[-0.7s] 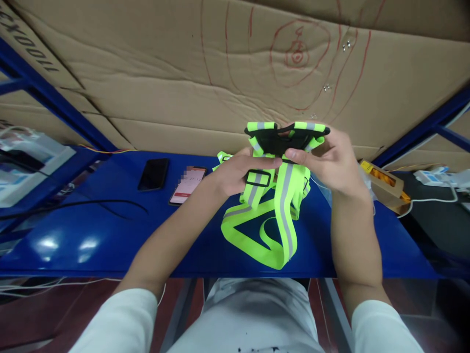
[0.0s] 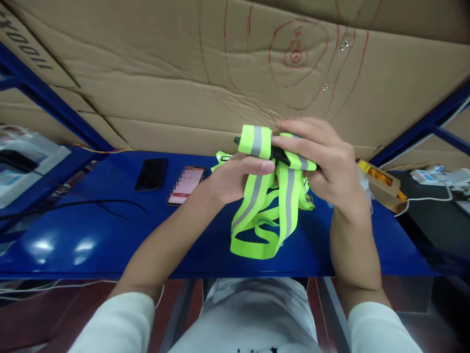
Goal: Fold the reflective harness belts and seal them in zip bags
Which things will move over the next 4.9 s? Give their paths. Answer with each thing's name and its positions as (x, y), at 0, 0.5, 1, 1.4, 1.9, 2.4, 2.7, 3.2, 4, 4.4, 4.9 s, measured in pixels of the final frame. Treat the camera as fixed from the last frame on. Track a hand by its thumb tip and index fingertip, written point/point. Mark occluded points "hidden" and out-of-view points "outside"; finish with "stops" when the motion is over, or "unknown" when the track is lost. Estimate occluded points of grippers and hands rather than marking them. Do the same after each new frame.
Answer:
neon green reflective harness belt: (270, 181) (269, 183) (269, 172) (284, 160) (265, 174) (272, 164) (274, 167) (281, 173) (274, 166) (279, 165) (285, 157)
left hand: (279, 164)/(287, 152) (265, 141)/(281, 139) (277, 158)/(283, 129) (254, 145)/(300, 161) (259, 158)/(276, 143) (278, 167)/(285, 150) (290, 177)/(293, 161) (291, 172)/(299, 164) (284, 171)/(289, 157) (283, 168)/(289, 155) (292, 184)/(293, 165)
right hand: (291, 162)/(270, 147) (299, 156)/(271, 137) (275, 153)/(281, 131) (294, 144)/(310, 122) (301, 155)/(288, 115) (280, 156)/(280, 140) (292, 155)/(280, 136) (293, 157)/(283, 149) (281, 142)/(277, 114) (275, 157)/(278, 132) (289, 143)/(291, 116)

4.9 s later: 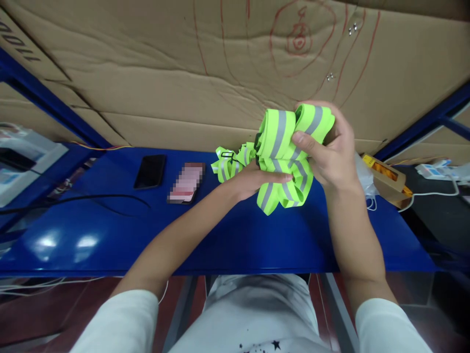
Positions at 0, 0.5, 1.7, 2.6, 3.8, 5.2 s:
neon green reflective harness belt: (288, 152) (288, 154) (269, 166) (264, 158) (268, 156) (244, 187)
left hand: (296, 181)/(296, 161) (302, 179)/(302, 164) (258, 132)/(266, 132) unknown
right hand: (293, 137)/(295, 107) (288, 133)/(289, 109) (273, 158)/(255, 148) (262, 159)/(266, 116) (282, 164)/(268, 162) (379, 151)/(377, 142)

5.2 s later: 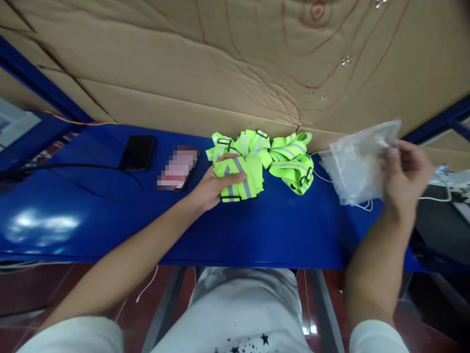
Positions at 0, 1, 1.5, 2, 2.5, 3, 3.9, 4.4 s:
neon green reflective harness belt: (241, 178) (234, 172) (245, 190) (245, 190) (244, 182) (243, 178) (242, 178) (249, 184)
clear plastic zip bag: (365, 162) (280, 212) (289, 191) (286, 172) (280, 174) (276, 162) (273, 164) (267, 170)
left hand: (249, 178)/(240, 159) (240, 165)/(243, 159) (252, 187)/(248, 174) (256, 195)/(250, 176) (253, 180)/(237, 166) (244, 169)/(247, 163) (247, 174)/(236, 164) (257, 195)/(258, 173)
right hand: (387, 151)/(386, 141) (250, 206)/(258, 213) (268, 198)/(269, 201) (276, 192)/(278, 196) (264, 197)/(262, 201) (261, 192)/(265, 190) (257, 193)/(250, 188) (258, 204)/(267, 212)

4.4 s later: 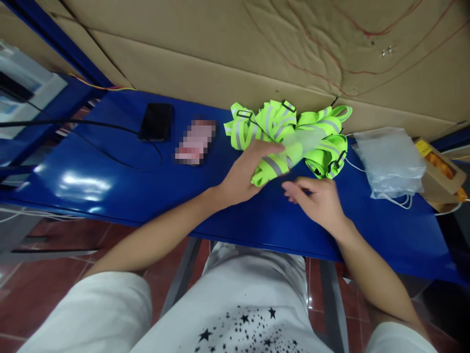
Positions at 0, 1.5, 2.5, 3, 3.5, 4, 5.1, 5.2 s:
neon green reflective harness belt: (273, 163) (276, 166) (286, 191) (286, 179) (285, 170) (286, 171) (277, 176) (279, 176)
clear plastic zip bag: (297, 147) (301, 156) (298, 196) (296, 182) (293, 165) (292, 163) stops
left hand: (280, 176)/(286, 150) (280, 175)/(278, 148) (290, 207)/(303, 158) (279, 186)/(284, 168) (273, 181)/(285, 178) (276, 184)/(288, 183) (270, 178)/(281, 163) (276, 181)/(283, 162)
right hand: (280, 186)/(287, 196) (284, 184)/(284, 167) (278, 207)/(273, 179) (282, 192)/(284, 160) (290, 184)/(295, 177) (293, 181)/(292, 181) (276, 190)/(273, 165) (283, 186)/(274, 167)

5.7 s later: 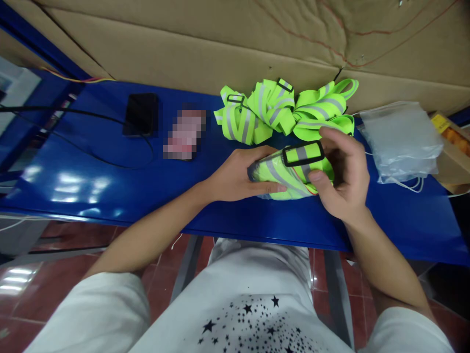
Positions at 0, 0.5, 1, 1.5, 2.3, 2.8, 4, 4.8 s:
neon green reflective harness belt: (292, 172) (290, 179) (285, 183) (286, 181) (273, 201) (263, 221) (261, 190) (262, 190)
clear plastic zip bag: (283, 175) (283, 180) (281, 182) (282, 181) (277, 190) (268, 212) (261, 185) (262, 183)
left hand: (286, 196)/(282, 162) (289, 198)/(286, 170) (292, 199)/(289, 169) (297, 184)/(293, 156) (288, 182)/(299, 160) (294, 207)/(296, 203) (261, 136)/(272, 146) (266, 142)/(273, 150)
right hand: (308, 175)/(312, 139) (310, 169)/(312, 154) (303, 176)/(289, 167) (305, 193)/(299, 161) (325, 192)/(322, 186) (299, 186)/(280, 167) (299, 163)/(298, 167) (294, 165)/(300, 168)

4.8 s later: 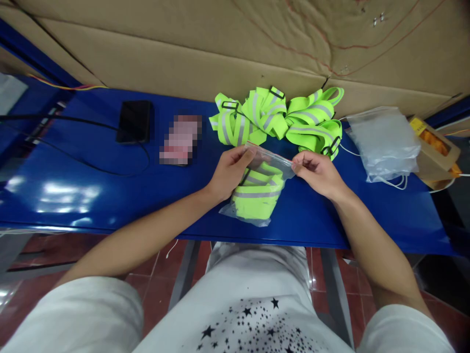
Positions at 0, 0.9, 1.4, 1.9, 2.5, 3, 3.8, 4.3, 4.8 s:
neon green reflective harness belt: (258, 192) (262, 202) (264, 207) (266, 212) (266, 219) (270, 199) (380, 168) stops
clear plastic zip bag: (258, 185) (262, 193) (264, 200) (266, 206) (266, 212) (271, 193) (379, 166) stops
neon green reflective harness belt: (316, 135) (316, 135) (316, 135) (316, 135) (316, 135) (316, 135) (316, 135) (320, 162) (286, 211)
left hand: (261, 146)/(267, 154) (269, 157)/(276, 164) (273, 164)/(279, 164) (273, 168)/(273, 173) (276, 173)/(274, 177) (265, 152)/(263, 158) (274, 172)/(273, 174) (278, 179)/(277, 157) (288, 224)/(293, 196)
right hand: (288, 168)/(293, 170) (285, 173)/(289, 174) (279, 173)/(285, 177) (273, 180)/(278, 179) (275, 181)/(283, 186) (288, 168)/(289, 174) (311, 152)/(325, 120) (331, 137)/(334, 133) (325, 141)/(323, 133)

